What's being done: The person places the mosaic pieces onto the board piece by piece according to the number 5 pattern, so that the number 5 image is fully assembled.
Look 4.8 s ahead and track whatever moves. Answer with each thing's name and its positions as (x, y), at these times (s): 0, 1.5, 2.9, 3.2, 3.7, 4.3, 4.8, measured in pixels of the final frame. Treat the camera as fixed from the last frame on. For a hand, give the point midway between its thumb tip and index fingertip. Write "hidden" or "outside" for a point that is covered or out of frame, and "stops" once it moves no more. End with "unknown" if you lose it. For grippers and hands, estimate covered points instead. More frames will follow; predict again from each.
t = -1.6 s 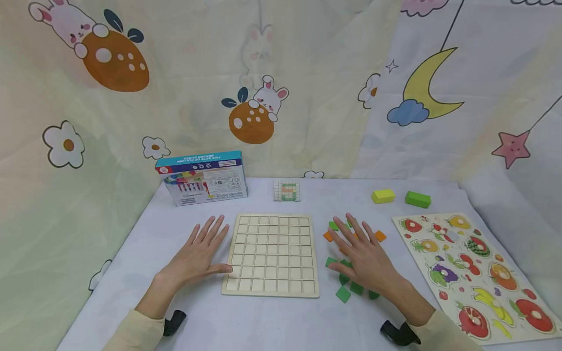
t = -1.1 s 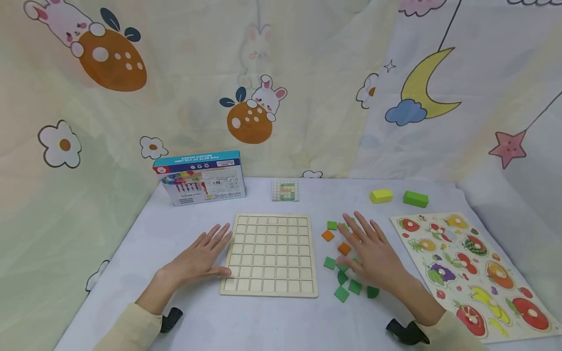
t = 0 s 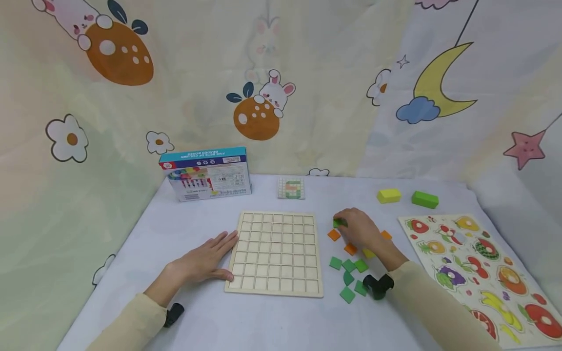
light green square tile: (338, 223) (298, 228) stops
light green square tile: hidden (357, 220) (305, 223) (288, 227) stops
right hand: (338, 224) (353, 221) (307, 223) (288, 229) (289, 228) (345, 223) (348, 225)

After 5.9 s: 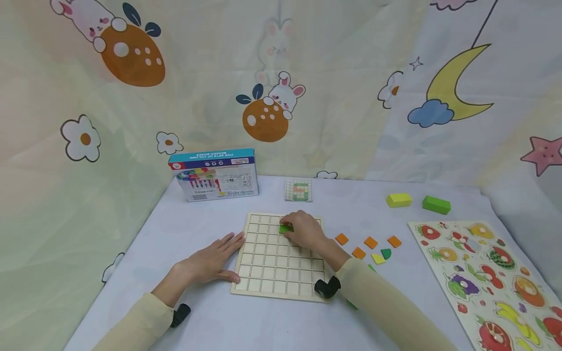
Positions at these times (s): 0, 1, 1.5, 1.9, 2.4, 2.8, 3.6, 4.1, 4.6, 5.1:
dark green quarter-circle tile: (386, 254) (386, 254) (385, 252) (385, 249) (388, 248) (387, 249) (280, 229) (273, 229) stops
right hand: (283, 230) (379, 234) (385, 253) (386, 249) (388, 249) (387, 248) (279, 230) (272, 230) (271, 229) (293, 222)

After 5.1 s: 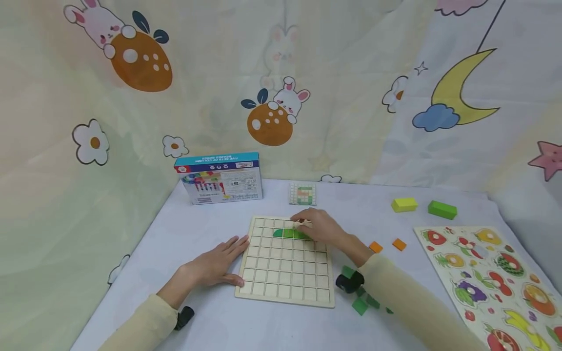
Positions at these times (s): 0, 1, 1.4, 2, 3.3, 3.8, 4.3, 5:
orange square tile: (400, 244) (395, 241) (320, 236) (277, 240) stops
orange square tile: (346, 243) (346, 243) (346, 243) (346, 243) (346, 243) (340, 240) (283, 247) (276, 252)
right hand: (297, 225) (392, 240) (319, 237) (272, 242) (345, 242) (336, 240) (278, 248) (270, 252)

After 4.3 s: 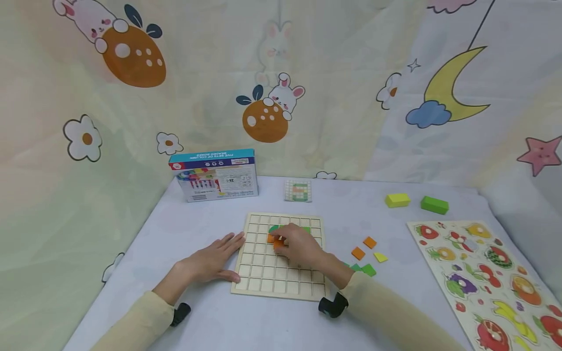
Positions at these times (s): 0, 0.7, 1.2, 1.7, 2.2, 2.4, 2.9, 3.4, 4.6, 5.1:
orange square tile: (370, 242) (370, 242) (370, 242) (370, 242) (365, 239) (342, 236) (292, 241) (282, 247) stops
right hand: (274, 244) (266, 248) (280, 245) (363, 238) (362, 240) (340, 236) (287, 242) (277, 250) (357, 242) (353, 247)

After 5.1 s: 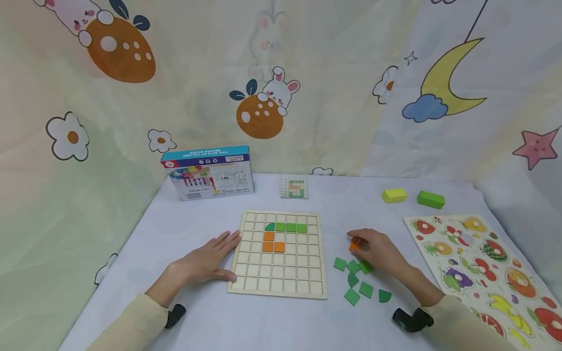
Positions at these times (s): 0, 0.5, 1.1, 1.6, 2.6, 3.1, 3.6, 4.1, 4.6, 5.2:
orange square tile: (355, 245) (297, 243) (290, 247) stops
yellow triangle tile: (378, 254) (378, 254) (378, 254) (377, 253) (376, 251) (318, 244) (301, 247) stops
green square tile: (340, 264) (340, 264) (340, 264) (340, 264) (340, 264) (340, 264) (340, 264) (340, 264) (340, 264) (324, 259)
right hand: (351, 244) (293, 243) (286, 249) (327, 238) (374, 249) (317, 244) (299, 249) (326, 239) (340, 262) (324, 260)

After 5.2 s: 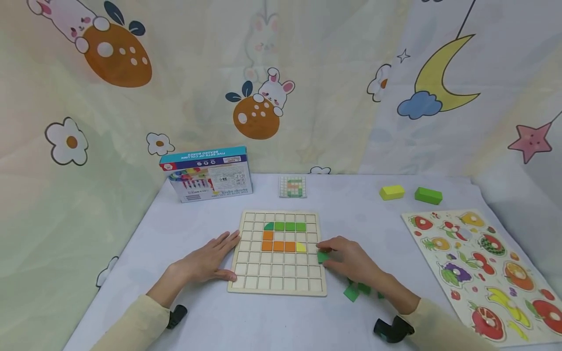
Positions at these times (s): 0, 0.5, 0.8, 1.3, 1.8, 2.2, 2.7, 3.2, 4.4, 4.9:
green square tile: (323, 256) (301, 257) stops
green square tile: (353, 263) (353, 263) (353, 263) (353, 263) (353, 263) (352, 264) (325, 262) (301, 268) stops
right hand: (322, 257) (299, 260) (298, 260) (334, 245) (365, 263) (353, 266) (324, 264) (299, 272) (343, 266) (349, 275)

